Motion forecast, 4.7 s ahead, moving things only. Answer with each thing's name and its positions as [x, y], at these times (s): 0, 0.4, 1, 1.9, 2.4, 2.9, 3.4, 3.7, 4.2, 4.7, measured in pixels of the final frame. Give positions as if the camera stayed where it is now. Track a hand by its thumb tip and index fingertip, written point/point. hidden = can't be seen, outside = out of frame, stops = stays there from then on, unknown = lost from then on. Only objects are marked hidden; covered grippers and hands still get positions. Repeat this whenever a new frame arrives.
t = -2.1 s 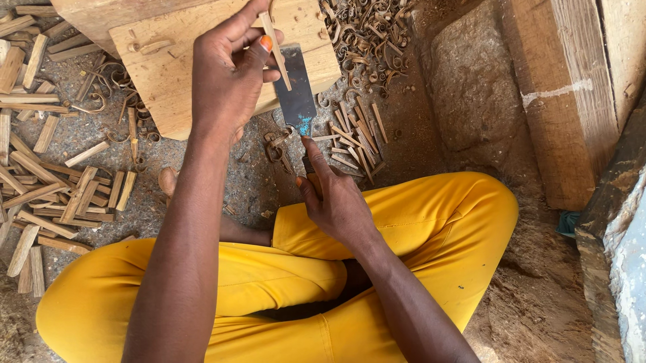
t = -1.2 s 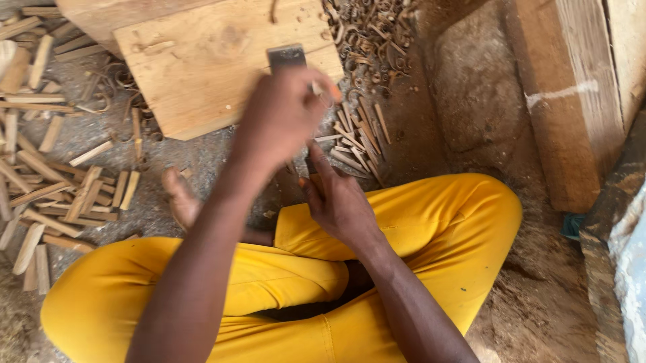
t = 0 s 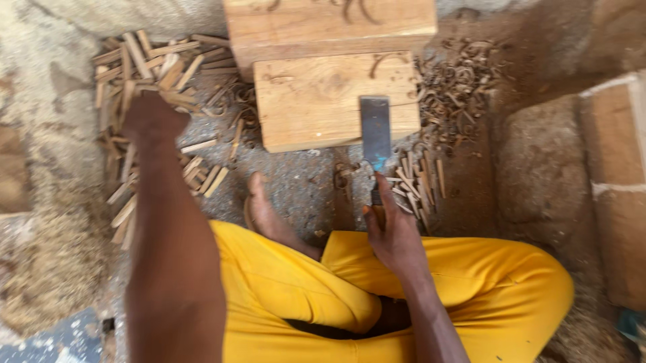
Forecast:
wide chisel with blue-marked blade: [378, 161] [372, 133] [414, 108] [351, 116] [392, 108] [367, 130] [374, 136] stops
short wooden stick: hidden [246, 29] [229, 32] [268, 40] [286, 44] [311, 53] [323, 55] [324, 54] [327, 57] [331, 54]
left hand: [185, 116]/[162, 112] [249, 45]/[242, 18] [232, 21]/[224, 18] [239, 14]/[229, 20] [299, 51]/[301, 37] [300, 48]/[302, 37] [317, 68]/[317, 55] [319, 68]/[319, 55] [324, 77]/[314, 69] [330, 79]/[327, 70]
right hand: [367, 211]/[383, 171] [368, 180]/[380, 153] [410, 153]/[422, 130] [358, 164]/[356, 157] [391, 163]/[400, 144] [373, 179]/[388, 152] [380, 183]/[394, 158] [376, 184]/[394, 160] stops

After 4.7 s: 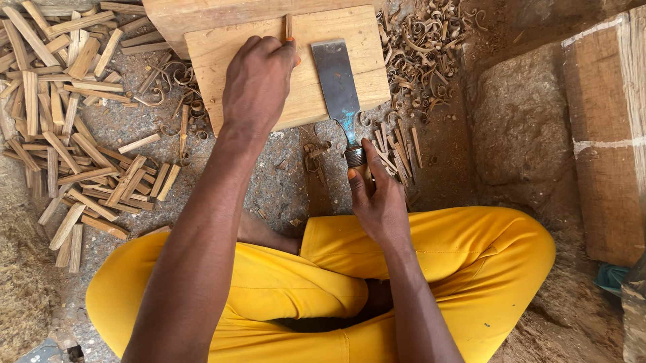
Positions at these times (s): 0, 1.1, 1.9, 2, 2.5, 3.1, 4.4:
wide chisel with blue-marked blade: [347, 121] [329, 132] [318, 131] [318, 131] [318, 131] [317, 132] [308, 91]
left hand: [290, 60]/[286, 49] [275, 66]/[285, 47] [283, 66]/[288, 44] [280, 67]/[288, 43] [281, 64]/[287, 44] [282, 66]/[286, 43] [298, 84]/[300, 56]
right hand: [351, 173]/[370, 144] [334, 183]/[340, 154] [321, 182]/[329, 152] [322, 182]/[328, 153] [321, 184]/[329, 153] [320, 183]/[326, 151] [305, 147]/[306, 118]

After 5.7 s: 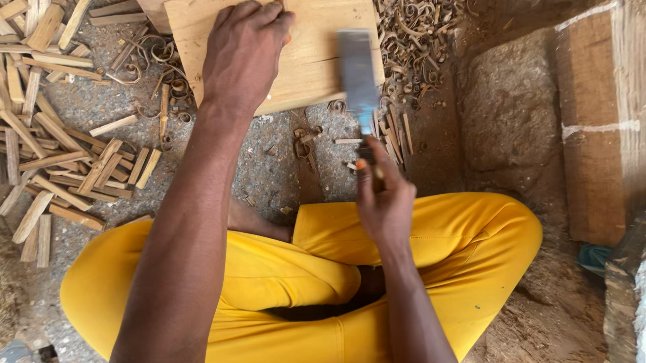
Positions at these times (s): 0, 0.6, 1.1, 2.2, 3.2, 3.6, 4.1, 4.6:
wide chisel with blue-marked blade: [363, 116] [338, 118] [333, 116] [323, 112] [321, 113] [320, 112] [320, 109] [297, 64]
left hand: [277, 38]/[285, 17] [278, 35]/[283, 14] [271, 38]/[287, 18] [271, 45]/[285, 16] [273, 46]/[280, 20] [271, 47]/[281, 21] [294, 88]/[299, 83] [297, 78]/[298, 52]
right hand: [364, 162]/[369, 139] [336, 169]/[346, 139] [333, 165]/[342, 137] [330, 162]/[334, 131] [327, 162]/[333, 134] [328, 162]/[331, 133] [321, 155]/[324, 128] [302, 118]/[300, 108]

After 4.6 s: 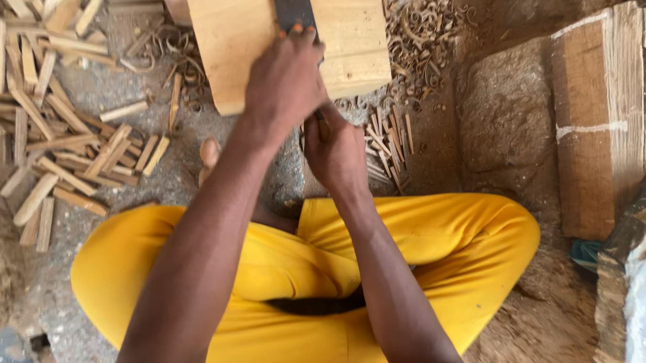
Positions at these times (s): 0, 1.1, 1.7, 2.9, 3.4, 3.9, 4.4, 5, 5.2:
wide chisel with blue-marked blade: [313, 66] [353, 125] [348, 122] [337, 117] [336, 117] [337, 118] [341, 118] [314, 72] [331, 84]
left hand: [311, 79]/[314, 54] [298, 43]/[299, 24] [300, 42]/[305, 27] [289, 52]/[307, 25] [287, 52]/[307, 19] [292, 51]/[306, 28] [300, 59]/[312, 26] [323, 72]/[314, 35] [301, 53]/[309, 45]
right hand: [315, 118]/[313, 108] [349, 171]/[359, 144] [345, 170]/[355, 142] [339, 167]/[347, 138] [338, 166]/[346, 137] [340, 167]/[346, 137] [344, 159]/[348, 136] [318, 122]/[319, 114] [334, 129]/[338, 106]

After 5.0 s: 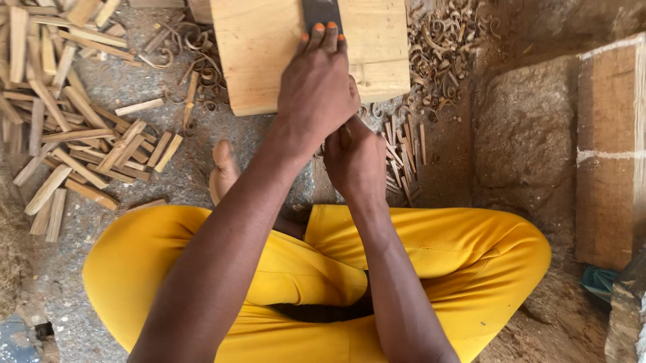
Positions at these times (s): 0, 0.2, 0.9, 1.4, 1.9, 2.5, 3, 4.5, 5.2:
wide chisel with blue-marked blade: [334, 71] [351, 84] [372, 120] [364, 117] [352, 118] [349, 117] [344, 114] [353, 120] [349, 112]
left hand: [343, 70]/[336, 32] [322, 50]/[330, 43] [314, 38]/[322, 22] [314, 41]/[324, 26] [303, 46]/[318, 31] [309, 51]/[319, 27] [312, 52]/[326, 25] [308, 41]/[313, 28] [300, 51]/[318, 19]
right hand: [335, 121]/[335, 113] [350, 129]/[356, 106] [367, 165]/[378, 138] [362, 169]/[371, 142] [353, 167]/[361, 140] [349, 165]/[356, 138] [342, 164]/[348, 132] [350, 170]/[360, 142] [347, 156]/[352, 125]

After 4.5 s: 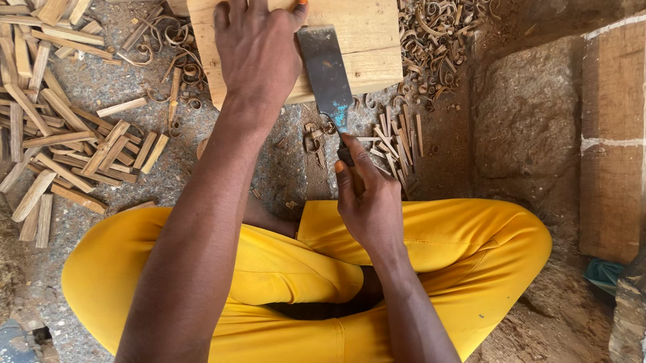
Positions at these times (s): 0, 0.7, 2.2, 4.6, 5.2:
wide chisel with blue-marked blade: [339, 114] [334, 105] [352, 116] [334, 107] [317, 71]
left hand: [290, 30]/[295, 15] [282, 42]/[299, 6] [280, 24]/outside [280, 47]/[298, 20] [292, 63]/[308, 7]
right hand: [338, 166]/[348, 136] [333, 152]/[338, 119] [352, 166]/[361, 139] [339, 154]/[341, 124] [320, 123]/[325, 95]

